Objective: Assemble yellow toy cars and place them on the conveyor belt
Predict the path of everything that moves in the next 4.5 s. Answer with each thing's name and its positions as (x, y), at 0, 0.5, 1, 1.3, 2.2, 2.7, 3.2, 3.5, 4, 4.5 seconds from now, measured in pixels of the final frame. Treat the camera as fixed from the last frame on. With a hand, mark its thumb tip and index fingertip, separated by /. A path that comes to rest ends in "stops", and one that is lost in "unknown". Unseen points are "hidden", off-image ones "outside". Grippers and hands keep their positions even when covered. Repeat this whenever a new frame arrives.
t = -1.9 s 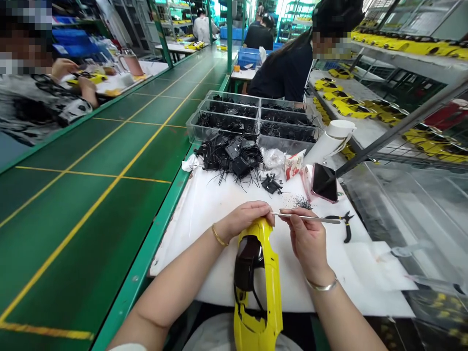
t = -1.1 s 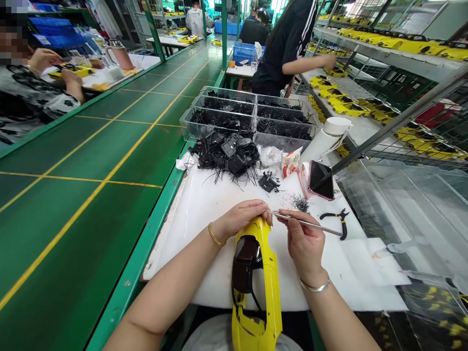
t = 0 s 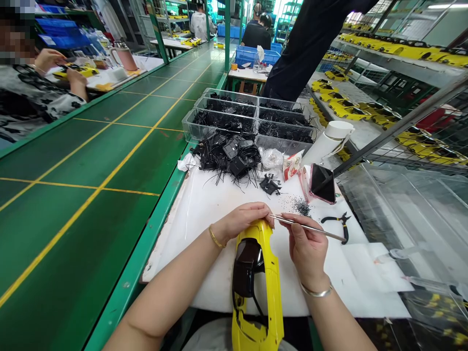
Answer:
yellow toy car body: (257, 284) (257, 284) (258, 283) (258, 283) (258, 292) (258, 304) stops
metal tweezers: (309, 227) (309, 227) (313, 242) (310, 245) (316, 241) (331, 304) (330, 305) (328, 304) (330, 292) (298, 262)
right hand: (291, 224)/(292, 218) (291, 224)/(291, 218) (288, 232)/(290, 227) (286, 232)/(287, 228) (293, 231)/(292, 226) (300, 290)/(299, 284) (296, 289)/(294, 284) (296, 290)/(294, 283) (304, 275)/(294, 265) (273, 267)/(274, 256)

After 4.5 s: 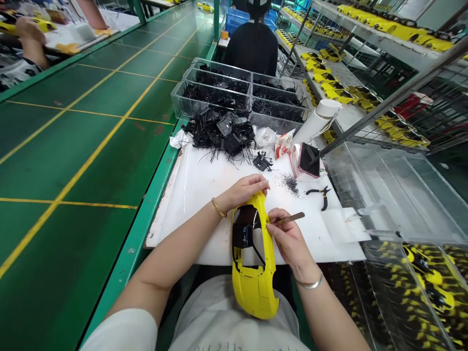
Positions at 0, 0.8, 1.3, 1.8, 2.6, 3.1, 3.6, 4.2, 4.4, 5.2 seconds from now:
yellow toy car body: (254, 253) (256, 249) (258, 254) (236, 222) (250, 232) (248, 232) stops
metal tweezers: (287, 219) (309, 226) (317, 235) stops
clear glue syringe: (385, 234) (385, 234) (392, 244) (377, 234) (286, 233) (273, 227) (273, 228) (275, 229) (282, 239) (278, 241)
left hand: (273, 181)/(267, 189) (275, 194)/(259, 197) (323, 244)/(300, 221) (280, 203)/(274, 187) (229, 259)/(229, 212) unknown
right hand: (267, 225)/(268, 217) (307, 229)/(310, 218) (381, 249)/(401, 243) (397, 227)/(381, 223) (320, 234)/(283, 246) (284, 226)/(265, 228) (281, 224)/(263, 228) (289, 225)/(268, 230) (297, 234)/(272, 238) (288, 234)/(269, 241)

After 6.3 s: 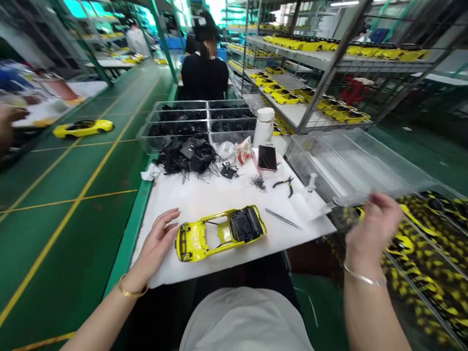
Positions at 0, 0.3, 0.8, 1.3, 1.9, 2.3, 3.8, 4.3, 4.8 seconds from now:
flat black plastic part: hidden hidden hidden (193, 161) (182, 201) (212, 253) (226, 228) stops
left hand: (176, 226)/(180, 214) (203, 188)/(204, 188) (214, 161)/(209, 154) (198, 165)/(192, 156) (179, 206)/(180, 210) (210, 267)/(213, 260) (221, 238)/(219, 238) (223, 238)/(222, 238) unknown

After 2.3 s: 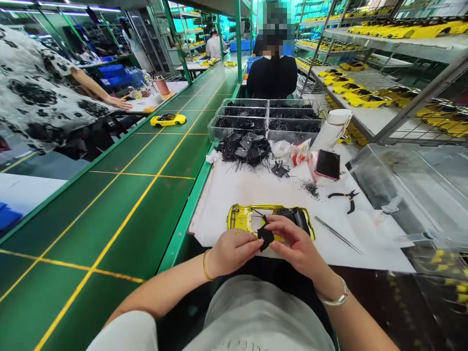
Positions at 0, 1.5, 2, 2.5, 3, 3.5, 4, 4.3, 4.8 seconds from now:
flat black plastic part: (265, 237) (273, 222) (275, 223) (276, 222) (277, 222) (273, 224) (274, 224) (267, 221) (267, 221)
black and yellow plastic insert: hidden hidden hidden hidden hidden outside outside (298, 274) (242, 242)
left hand: (259, 249)/(264, 244) (266, 229)/(263, 229) (267, 230)/(265, 231) unknown
right hand: (270, 242)/(265, 229) (296, 235)/(299, 222) (299, 236)/(301, 221) (301, 238)/(300, 221) (307, 244)/(308, 229) outside outside (308, 301)/(294, 268) (246, 252)/(239, 237)

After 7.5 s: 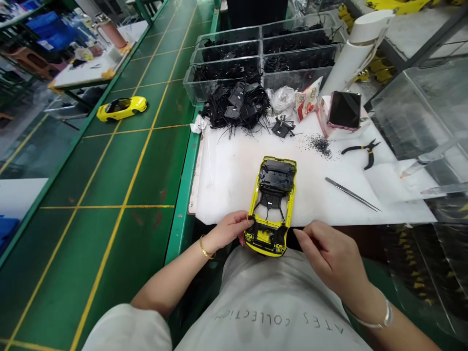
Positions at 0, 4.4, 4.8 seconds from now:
yellow toy car body: (271, 205) (50, 270) (50, 270)
yellow toy car body: (122, 108) (145, 177) (290, 228)
left hand: (256, 222)/(255, 226) (146, 172)/(148, 176) (273, 218)/(269, 208)
right hand: (289, 229)/(298, 242) (287, 213)/(287, 211) (278, 249)/(275, 214)

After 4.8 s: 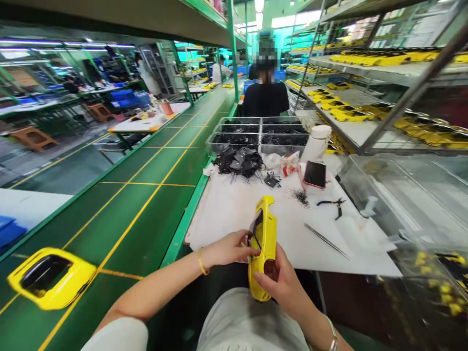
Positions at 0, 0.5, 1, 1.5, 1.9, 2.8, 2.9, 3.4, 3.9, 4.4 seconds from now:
yellow toy car body: (263, 248) (271, 253) (264, 250) (263, 250) (264, 250) (260, 249) (262, 250) (261, 250) (261, 246) (263, 233)
metal tweezers: (326, 241) (326, 241) (326, 241) (326, 241) (326, 241) (326, 241) (326, 241) (319, 234) (337, 219) (337, 214)
clear glue syringe: (368, 210) (368, 210) (350, 207) (286, 197) (286, 198) (354, 198) (359, 205) stops
left hand: (255, 249)/(255, 242) (279, 196)/(268, 206) (270, 192)/(261, 204) stops
right hand: (255, 272)/(258, 245) (327, 242)/(348, 225) (348, 208)/(345, 203) (307, 185)/(288, 217) (300, 188)/(278, 206) (361, 177)/(346, 191) (365, 182)/(348, 197) (337, 251)/(329, 242) (322, 210)/(321, 213) (323, 210)/(327, 211)

